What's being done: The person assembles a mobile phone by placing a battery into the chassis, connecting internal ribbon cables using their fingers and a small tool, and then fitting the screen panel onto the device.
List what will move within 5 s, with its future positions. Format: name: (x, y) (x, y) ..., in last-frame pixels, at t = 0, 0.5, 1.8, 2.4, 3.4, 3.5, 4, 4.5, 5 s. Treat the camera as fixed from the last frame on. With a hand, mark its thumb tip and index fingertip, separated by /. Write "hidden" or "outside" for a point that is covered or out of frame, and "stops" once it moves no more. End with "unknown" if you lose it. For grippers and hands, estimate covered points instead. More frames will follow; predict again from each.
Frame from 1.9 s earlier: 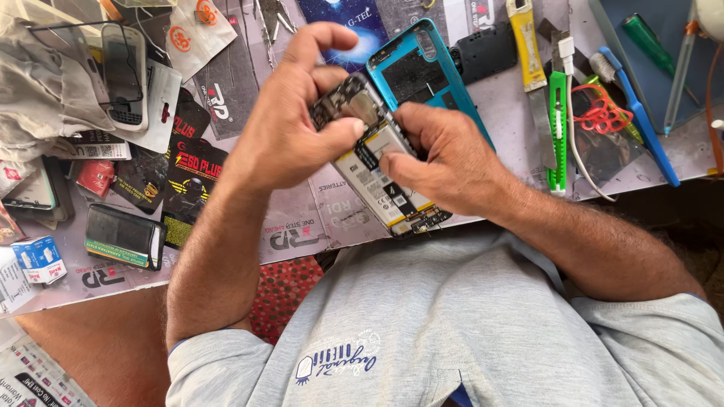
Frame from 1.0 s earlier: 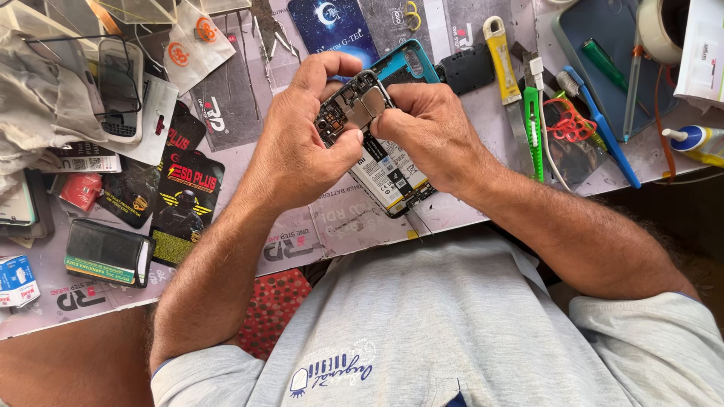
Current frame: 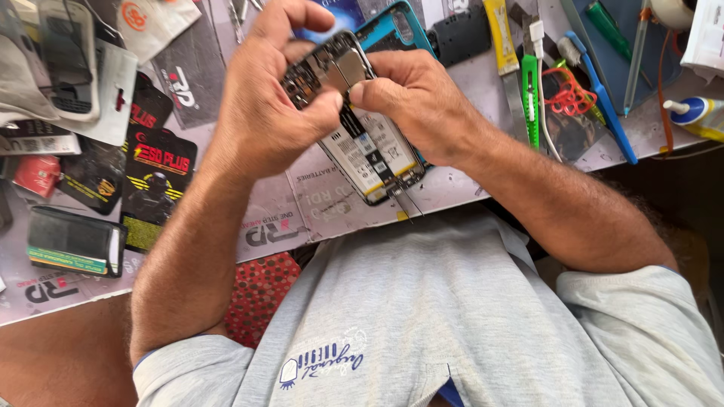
opened smartphone: (355, 119) (326, 84) outside outside outside outside outside outside outside
white charging cable: (544, 124) (544, 124) (544, 124) outside outside outside outside outside outside
left hand: (331, 95)/(321, 23) (285, 32)/(290, 17) (359, 13)/outside (415, 61)/outside (401, 40)/outside (403, 41)/outside (407, 43)/outside (407, 42)/outside (409, 42)/outside
right hand: (356, 100)/(337, 98) (368, 137)/(338, 65) (625, 96)/(642, 83) outside (417, 90)/(435, 75) (417, 89)/(436, 74) (412, 88)/(429, 73) (417, 80)/(431, 64) (415, 78)/(427, 62)

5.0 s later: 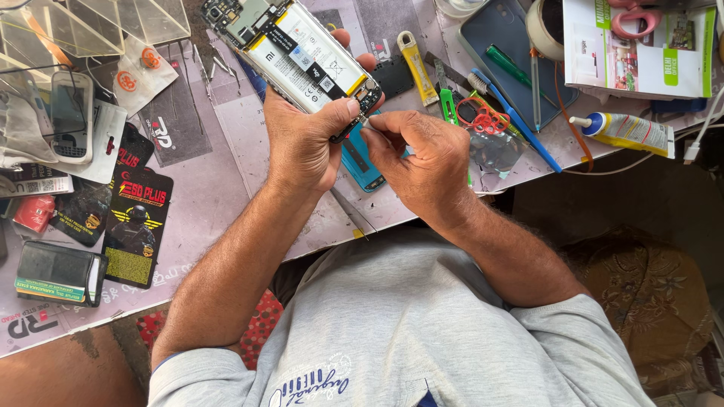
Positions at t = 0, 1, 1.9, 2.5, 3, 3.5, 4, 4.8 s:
opened smartphone: (295, 54) (289, 53) (309, 62) (316, 63) (325, 74) (325, 76) (334, 72) (369, 51)
white charging cable: (602, 173) (610, 171) (601, 180) (564, 214) (573, 231) (571, 234) (450, 223) (452, 178)
left hand: (358, 108)/(327, 38) (360, 109)/(326, 40) (258, 89)/(330, 35) (249, 97)/(330, 28) (243, 97)/(325, 30) (239, 95)/(326, 32) (278, 107)/(333, 48) (356, 88)/(347, 77)
right hand: (366, 133)/(373, 121) (363, 135)/(374, 126) (344, 153)/(360, 79) (350, 151)/(345, 78) (362, 156)/(354, 88) (363, 158)/(353, 93) (383, 160)/(375, 89) (454, 96)/(381, 82)

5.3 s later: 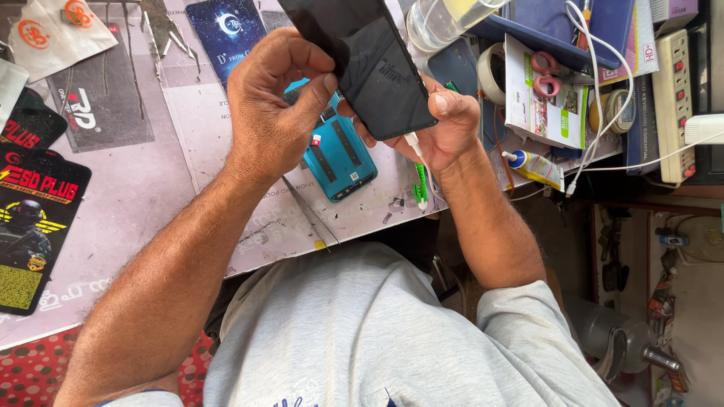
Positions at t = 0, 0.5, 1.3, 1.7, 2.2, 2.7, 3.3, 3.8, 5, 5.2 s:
opened smartphone: (364, 57) (370, 62) (384, 56) stops
left hand: (332, 79)/(328, 70) (339, 86)/(333, 76) (337, 92)/(341, 89) (338, 93)/(341, 85) (351, 91)/(342, 86) (356, 91)/(347, 85) (356, 94)/(348, 87) (359, 91)/(348, 88) (363, 94)/(353, 92) (362, 96)/(353, 94)
right hand: (442, 104)/(377, 81) (449, 110)/(367, 87) (467, 122)/(388, 95) (469, 121)/(380, 94) (467, 123)/(381, 96) (470, 122)/(385, 97) (465, 121)/(385, 108) (467, 122)/(393, 110) (468, 121)/(394, 104) (466, 126)/(389, 102)

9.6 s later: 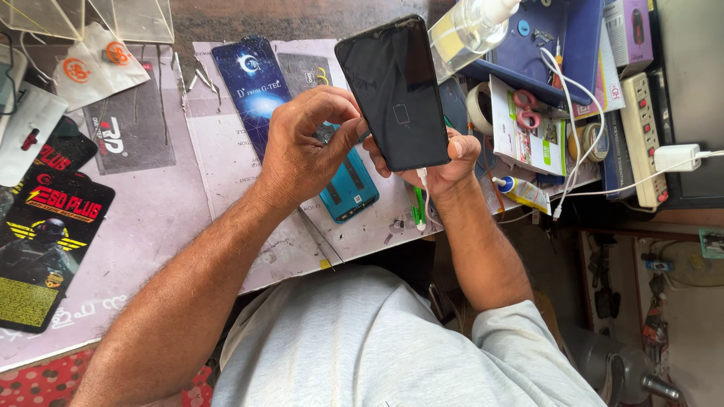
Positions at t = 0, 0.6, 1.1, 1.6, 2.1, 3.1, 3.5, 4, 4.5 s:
opened smartphone: (393, 94) (393, 93) (393, 89) (396, 91) (395, 92) (379, 90) (372, 93) (364, 95) (359, 97)
left hand: (367, 124)/(358, 128) (367, 124)/(359, 126) (366, 120)/(359, 122) (368, 123)/(359, 124) (370, 123)/(360, 124) (380, 145)/(362, 84) (379, 141)/(364, 81) (383, 154)/(360, 77) (377, 149)/(361, 73)
right hand: (459, 151)/(385, 125) (460, 149)/(386, 122) (462, 150)/(400, 125) (461, 147)/(388, 124) (463, 147)/(393, 127) (439, 154)/(394, 122) (427, 159)/(397, 114) (412, 165)/(385, 116) (390, 177)/(377, 118)

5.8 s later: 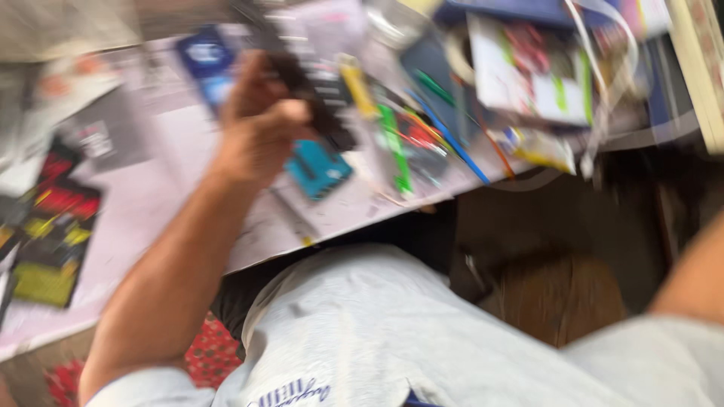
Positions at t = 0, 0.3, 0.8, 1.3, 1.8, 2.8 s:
white charging cable: (390, 198) (381, 210) (379, 221) stops
left hand: (300, 110)/(278, 65) (304, 113)/(297, 64) (304, 119)/(292, 62) (303, 115)/(289, 59) stops

